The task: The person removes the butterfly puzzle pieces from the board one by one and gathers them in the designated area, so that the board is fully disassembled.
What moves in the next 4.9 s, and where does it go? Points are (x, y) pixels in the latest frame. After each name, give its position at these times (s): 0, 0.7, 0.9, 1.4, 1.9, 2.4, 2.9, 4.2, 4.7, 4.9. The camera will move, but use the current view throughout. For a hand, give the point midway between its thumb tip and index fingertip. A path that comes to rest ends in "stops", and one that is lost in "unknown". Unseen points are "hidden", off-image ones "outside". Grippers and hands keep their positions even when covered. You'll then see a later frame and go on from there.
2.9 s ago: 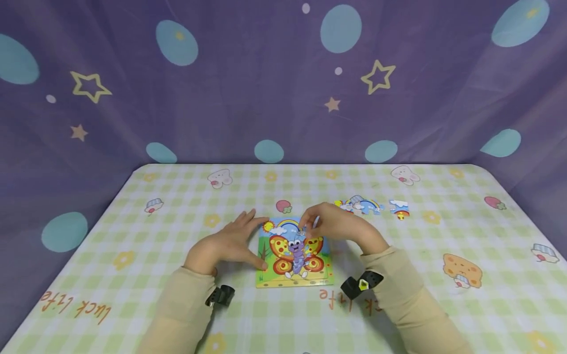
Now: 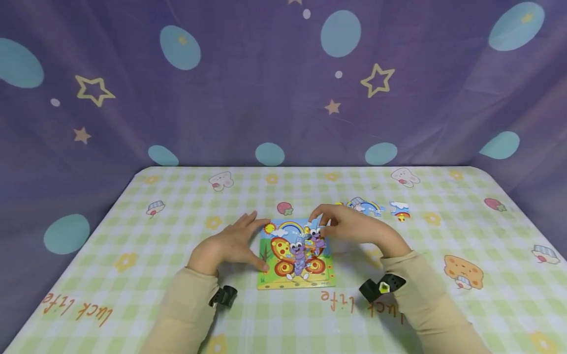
butterfly face puzzle piece: (315, 235) (352, 221) (361, 215) (372, 219) (373, 226) stops
right hand: (309, 227) (345, 210) (353, 207) (364, 210) (365, 220) (365, 222) (362, 220) (310, 243) (306, 250) (305, 248)

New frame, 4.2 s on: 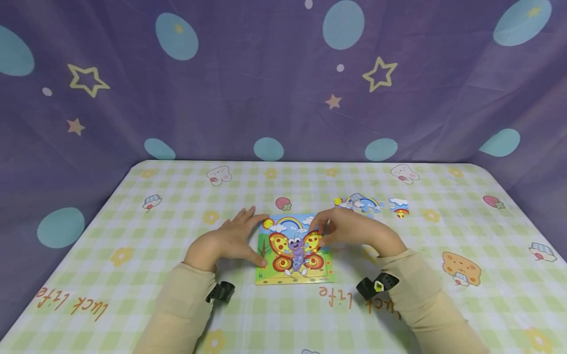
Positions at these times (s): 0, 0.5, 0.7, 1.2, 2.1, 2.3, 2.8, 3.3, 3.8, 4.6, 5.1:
yellow upper wing puzzle piece: (314, 242) (313, 241) (313, 240) (313, 240) (314, 238) (312, 239) (319, 240) (349, 227) (369, 222) (400, 223) (400, 227)
right hand: (309, 239) (304, 246) (303, 245) (301, 245) (306, 244) (305, 242) (315, 237) (342, 225) (362, 218) (392, 218) (392, 223)

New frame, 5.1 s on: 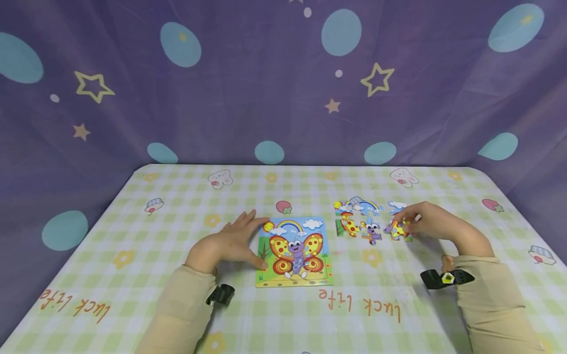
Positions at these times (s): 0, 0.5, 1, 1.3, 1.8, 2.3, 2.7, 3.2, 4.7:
right hand: (391, 226) (393, 229) (392, 224) (385, 224) (377, 224) (365, 227) (353, 231) (321, 230) (268, 261)

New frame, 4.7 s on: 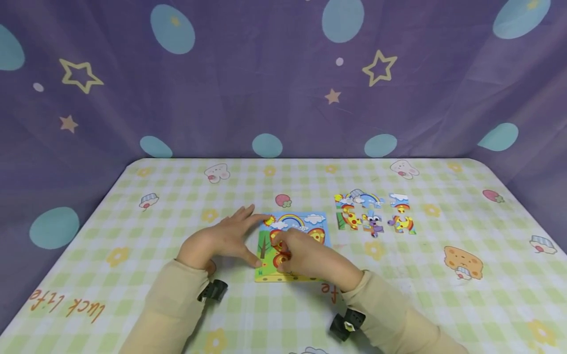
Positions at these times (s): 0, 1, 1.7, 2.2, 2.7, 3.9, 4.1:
green corner puzzle piece with wing edge: (273, 263) (274, 262) (311, 240) (348, 236) (356, 240) (354, 246) (354, 246)
right hand: (269, 257) (269, 250) (304, 229) (339, 225) (347, 229) (342, 230) (332, 232)

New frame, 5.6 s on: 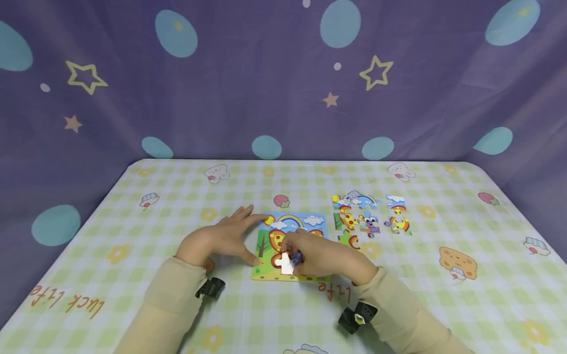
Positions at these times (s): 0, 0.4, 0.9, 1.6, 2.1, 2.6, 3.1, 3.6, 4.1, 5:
butterfly legs puzzle piece: (291, 262) (291, 261) (293, 261) (301, 249) (319, 243) (340, 235) (364, 232) (377, 244) stops
right hand: (283, 263) (285, 264) (285, 259) (293, 243) (311, 237) (331, 229) (353, 226) (364, 237) (366, 242) (350, 235)

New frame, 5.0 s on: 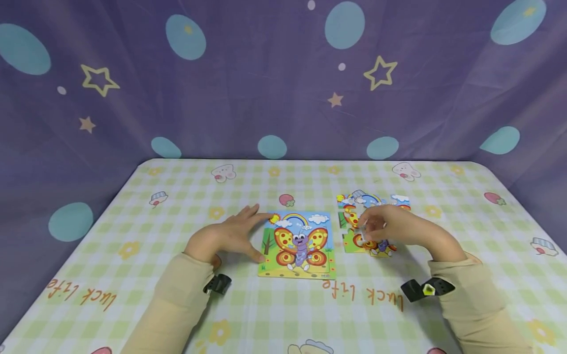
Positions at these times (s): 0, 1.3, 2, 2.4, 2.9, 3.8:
corner puzzle piece with orange wing spot: (321, 260) (321, 260) (319, 260) (318, 258) (320, 256) (333, 254)
right hand: (354, 234) (313, 256) (312, 259) (313, 259) (314, 256) (326, 243)

